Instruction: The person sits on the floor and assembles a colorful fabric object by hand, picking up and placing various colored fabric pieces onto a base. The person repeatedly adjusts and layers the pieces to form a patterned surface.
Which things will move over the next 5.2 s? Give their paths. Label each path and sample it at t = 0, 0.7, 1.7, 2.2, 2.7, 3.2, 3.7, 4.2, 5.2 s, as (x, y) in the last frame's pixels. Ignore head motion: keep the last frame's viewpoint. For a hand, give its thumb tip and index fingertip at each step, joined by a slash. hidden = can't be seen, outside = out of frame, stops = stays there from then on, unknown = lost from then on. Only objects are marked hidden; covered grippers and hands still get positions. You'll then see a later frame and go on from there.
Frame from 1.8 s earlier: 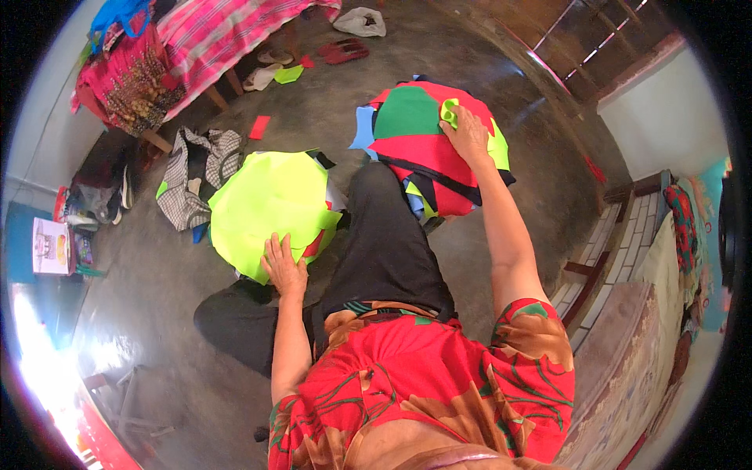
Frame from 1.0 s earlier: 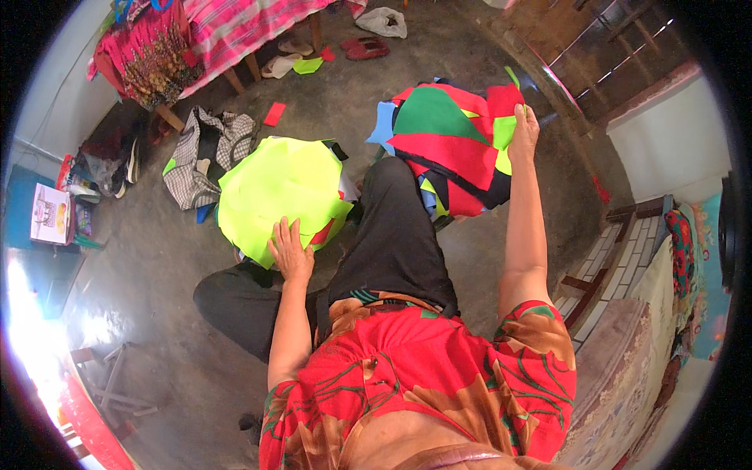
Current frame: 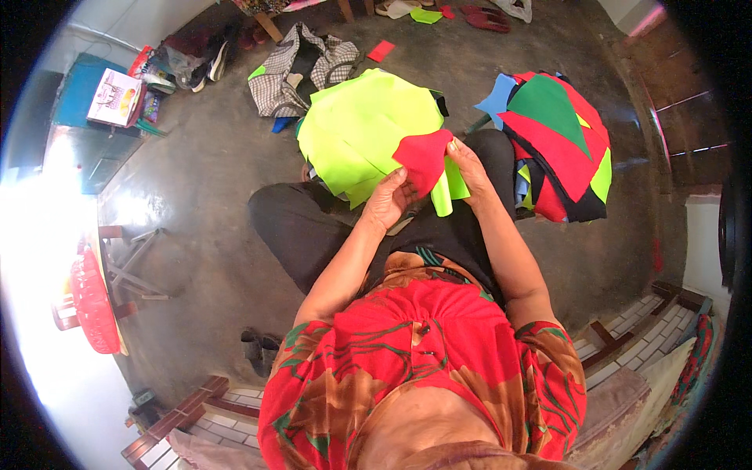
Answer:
small red fabric piece: (423, 157) (395, 155) (326, 118) stops
neon yellow-green fabric piece: (448, 188) (445, 185) (440, 175) (438, 175) (436, 175) (435, 174) (433, 160) (415, 151) (402, 136)
left hand: (401, 168)/(412, 165) (369, 152)/(364, 138) (311, 132)/(305, 131) (317, 142)/(314, 134) (326, 145)/(312, 133) (327, 148)/(313, 133) (386, 157)/(392, 154) (401, 143)/(397, 131) (383, 128)/(377, 109)
right hand: (448, 142)/(435, 136) (442, 147)/(436, 148) (441, 147)/(436, 148) (439, 149)/(434, 149) (440, 150)/(436, 150) (441, 149)/(436, 149) (442, 143)/(434, 134) (441, 147)/(436, 140) (430, 150)/(423, 147)

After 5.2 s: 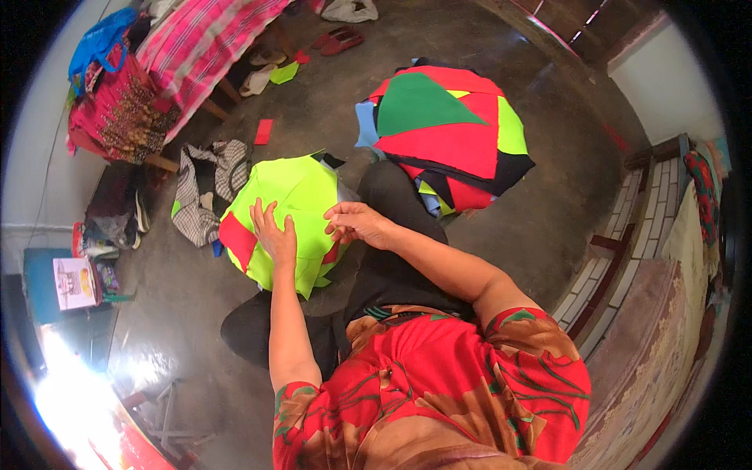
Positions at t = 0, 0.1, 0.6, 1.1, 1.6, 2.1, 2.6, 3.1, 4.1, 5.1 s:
neon yellow-green fabric piece: (510, 129) (510, 129) (510, 129) (510, 129) (510, 119) (508, 117) (535, 119) (440, 91) (450, 73) (353, 249)
dark green fabric triangle: (418, 105) (418, 105) (418, 105) (418, 105) (418, 105) (418, 105) (418, 105) (418, 105) (448, 100) (331, 231)
left hand: (289, 217)/(275, 204) (297, 224)/(284, 209) (308, 246)/(292, 230) unknown
right hand: (333, 219)/(328, 219) (333, 218)/(327, 219) (331, 235)/(325, 232) (501, 145)/(518, 125) (509, 139)/(509, 131) (519, 128)/(513, 131) (563, 118)/(551, 114) (431, 123)/(438, 110) (473, 93)/(466, 85) (334, 207)/(326, 206)

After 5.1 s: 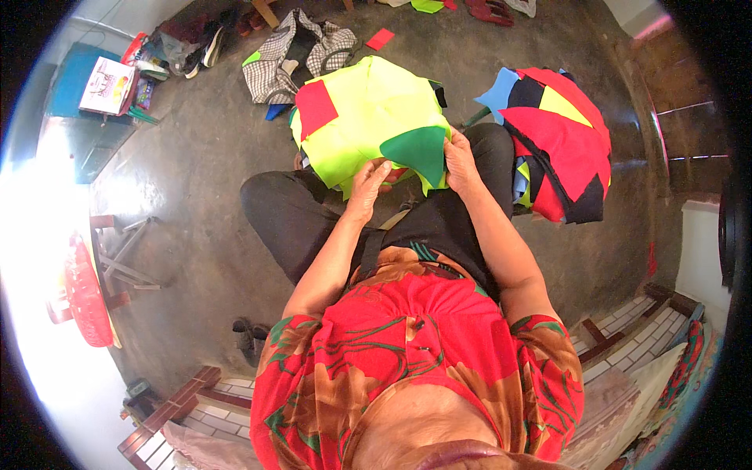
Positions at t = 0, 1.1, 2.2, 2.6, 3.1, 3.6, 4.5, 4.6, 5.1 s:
neon yellow-green fabric piece: (430, 179) (423, 157) (420, 155) (411, 159) (401, 157) (393, 150) (362, 139) stops
dark green fabric triangle: (419, 150) (349, 137) (346, 84) stops
left hand: (388, 163)/(391, 161) (324, 122)/(319, 117) (327, 117)/(316, 103) (394, 164)/(391, 150) (373, 155)/(375, 143) (368, 154)/(368, 143) (321, 148)/(315, 139) (319, 149)/(306, 140) (328, 147)/(306, 132)
right hand: (436, 132)/(428, 127) (412, 147)/(411, 144) (415, 145)/(412, 140) (419, 135)/(409, 129) (418, 138)/(411, 132) (418, 140)/(419, 127) (423, 140)/(421, 130) stops

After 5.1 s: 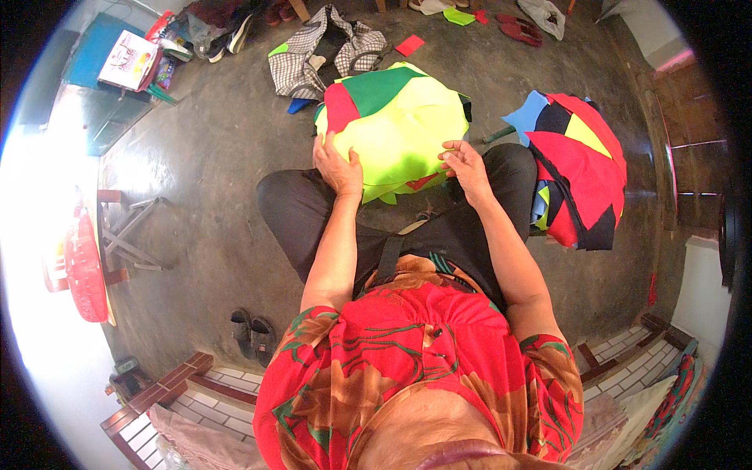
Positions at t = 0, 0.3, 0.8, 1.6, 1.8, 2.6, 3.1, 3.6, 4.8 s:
left hand: (351, 149)/(331, 132) (384, 163)/(370, 138) (382, 164)/(368, 138) (380, 163)/(367, 137) (381, 164)/(368, 136) (382, 162)/(369, 135) (280, 426)/(202, 426) unknown
right hand: (446, 155)/(444, 147) (442, 156)/(439, 147) (432, 159)/(430, 153) (542, 166)/(551, 156) (558, 172)/(576, 156) (557, 171)/(563, 167) stops

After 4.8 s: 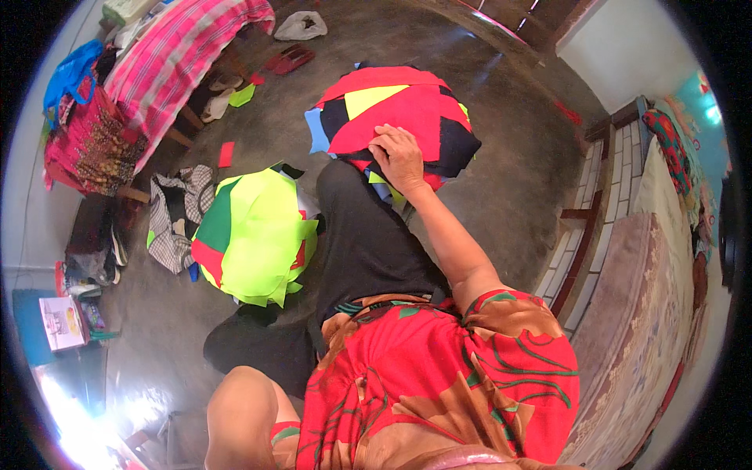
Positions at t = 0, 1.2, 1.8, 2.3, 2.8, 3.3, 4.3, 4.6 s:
large red fabric piece: (402, 116) (349, 226) (351, 225) (299, 225) (287, 216) (287, 217) (285, 217) (281, 217)
right hand: (372, 147)/(377, 144) (351, 191)/(351, 183) (349, 173)/(355, 164) (300, 166)/(301, 162) (286, 169)/(281, 152) (337, 206)/(328, 193) (336, 214)/(329, 200) (335, 214)/(327, 201)

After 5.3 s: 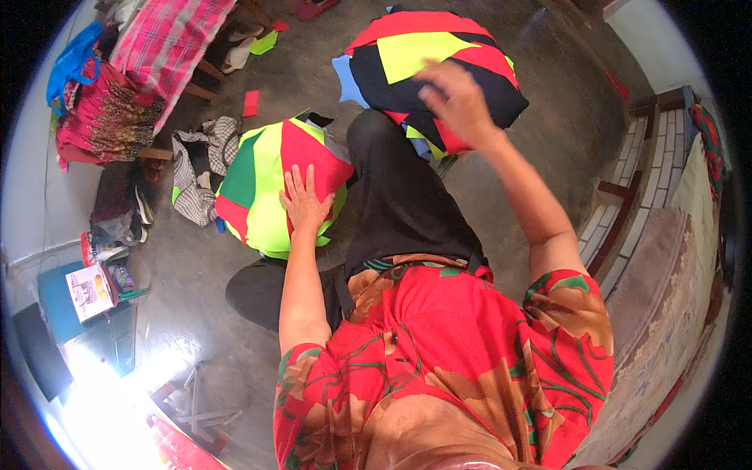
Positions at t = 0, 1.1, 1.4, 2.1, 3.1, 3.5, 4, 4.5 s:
neon yellow-green fabric piece: (417, 53) (409, 50) (418, 50) (433, 34) (383, 121) (382, 127) (367, 124) (369, 113)
long red fabric strip: (417, 22) (417, 22) (395, 29) (395, 23) (338, 97) (336, 99) (313, 122) (338, 165)
left hand: (330, 196)/(310, 166) (331, 204)/(310, 167) (331, 206)/(311, 168) (333, 206)/(310, 167) (314, 167)/(326, 157) (344, 178)/(343, 166) (298, 229)/(285, 199) (343, 296)/(356, 276)
right hand: (427, 93)/(423, 76) (451, 44)/(449, 38) (445, 29)/(437, 23) (452, 22)/(443, 14) (360, 111)/(342, 110) (353, 112)/(336, 114) (362, 114)/(343, 113) (360, 99)/(333, 103)

